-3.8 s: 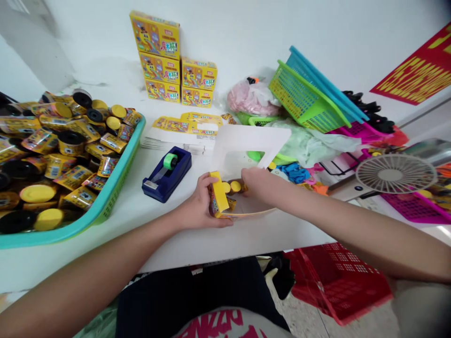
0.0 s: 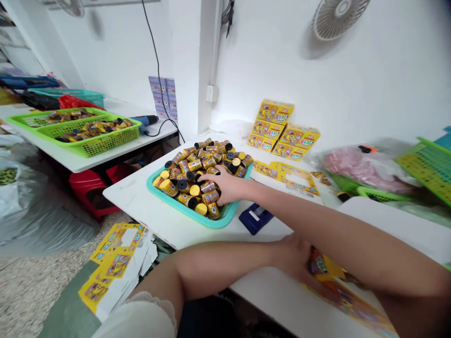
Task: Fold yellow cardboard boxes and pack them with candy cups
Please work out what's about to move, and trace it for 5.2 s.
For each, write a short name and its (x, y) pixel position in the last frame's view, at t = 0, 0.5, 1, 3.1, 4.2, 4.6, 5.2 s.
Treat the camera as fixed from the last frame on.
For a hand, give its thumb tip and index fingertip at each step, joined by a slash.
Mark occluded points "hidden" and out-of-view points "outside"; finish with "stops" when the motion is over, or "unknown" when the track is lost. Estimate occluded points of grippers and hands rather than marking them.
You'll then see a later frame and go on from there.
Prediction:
open yellow cardboard box: (342, 286) hidden hidden (367, 277) (369, 279) (373, 280) (374, 280)
handful of yellow candy cups: (210, 191) (220, 176) (384, 250) hidden hidden hidden hidden
yellow candy cup: hidden hidden hidden hidden hidden (382, 279) (345, 270)
right hand: (220, 206)/(201, 182) (222, 189)/(213, 167) (385, 266)/(356, 235) (344, 293)/(334, 285) (343, 276)/(347, 281) (378, 291)/(364, 276) (342, 284)/(330, 262)

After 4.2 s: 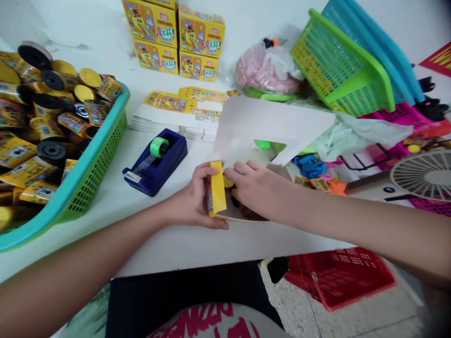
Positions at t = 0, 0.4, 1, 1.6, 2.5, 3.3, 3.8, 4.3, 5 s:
yellow candy cup: hidden (255, 188) (233, 192) stops
yellow candy cup: hidden hidden hidden (258, 185) (243, 197) stops
right hand: (237, 194)/(241, 196) (255, 197)/(249, 188) (234, 203)/(227, 188) (263, 195)/(262, 182) (261, 193)/(265, 191) unknown

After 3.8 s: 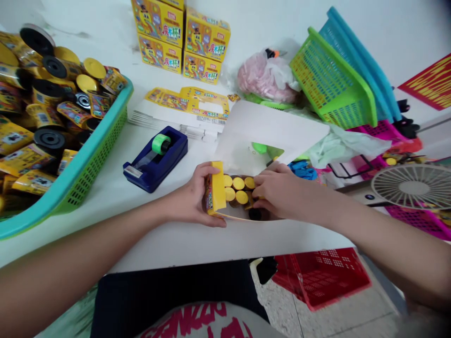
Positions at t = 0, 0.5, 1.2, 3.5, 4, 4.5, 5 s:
right hand: (255, 200)/(262, 204) (254, 197)/(257, 202) (266, 193)/(264, 202) (238, 203)/(239, 201) (1, 194)/(11, 154) (27, 194)/outside unknown

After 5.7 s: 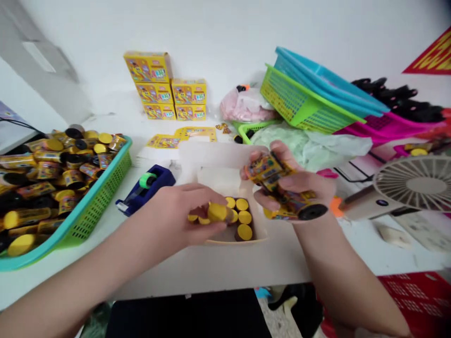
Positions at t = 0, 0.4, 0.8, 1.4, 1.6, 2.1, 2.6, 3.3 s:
handful of yellow candy cups: (285, 191) (296, 193) (271, 206) (276, 200) (277, 202) (273, 222) (287, 216) (265, 206)
yellow candy cup: (221, 213) (226, 222) hidden hidden hidden hidden hidden hidden
yellow candy cup: hidden (274, 174) (248, 189) (223, 227) (223, 229) hidden hidden hidden
yellow candy cup: hidden hidden (276, 192) (272, 184) (272, 186) (260, 205) (205, 222) hidden
left hand: (224, 222)/(230, 209) (227, 230)/(246, 207) (246, 201)/(237, 185) (217, 232)/(229, 227) (217, 231)/(231, 229) (252, 213)/(264, 199) (200, 227)/(216, 226) (271, 226)/(262, 187)
right hand: (278, 186)/(276, 151) (293, 193)/(279, 154) (261, 209)/(251, 164) (263, 199)/(262, 165) (263, 200)/(262, 170) (253, 221)/(251, 176) (269, 198)/(261, 163) (272, 186)/(261, 178)

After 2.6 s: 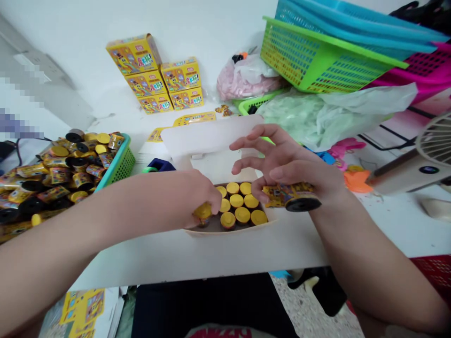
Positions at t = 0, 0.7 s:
handful of yellow candy cups: (289, 197) (261, 188)
left hand: (197, 217)/(216, 214) (270, 211)/(261, 168)
right hand: (267, 179)/(254, 138) (266, 164)/(253, 155)

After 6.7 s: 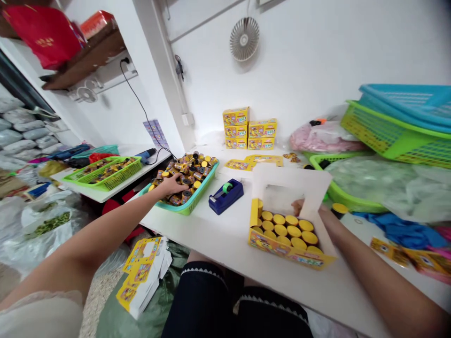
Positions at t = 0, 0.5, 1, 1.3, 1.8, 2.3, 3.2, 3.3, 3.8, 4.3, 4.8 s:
handful of yellow candy cups: (176, 188) (170, 180) (213, 185) (242, 196) (250, 199) (249, 209) (230, 204) (230, 203) (245, 206) (248, 198) (249, 198)
pair of yellow candy cups: hidden hidden hidden (258, 177) (268, 177) (285, 177) (272, 207) (273, 207) (275, 206) (278, 205) hidden
yellow candy cup: hidden hidden hidden hidden hidden (268, 193) (245, 188) (246, 187) (262, 187) (300, 198) (291, 202)
left hand: (188, 185)/(182, 179) (181, 176)/(175, 167) (209, 171)/(233, 171) (249, 171)/(276, 186) (262, 169)/(282, 183) (258, 172)/(278, 188) (239, 174)/(259, 176) (239, 174)/(259, 176) (259, 173)/(279, 179) (255, 169)/(275, 170) (256, 170)/(275, 173)

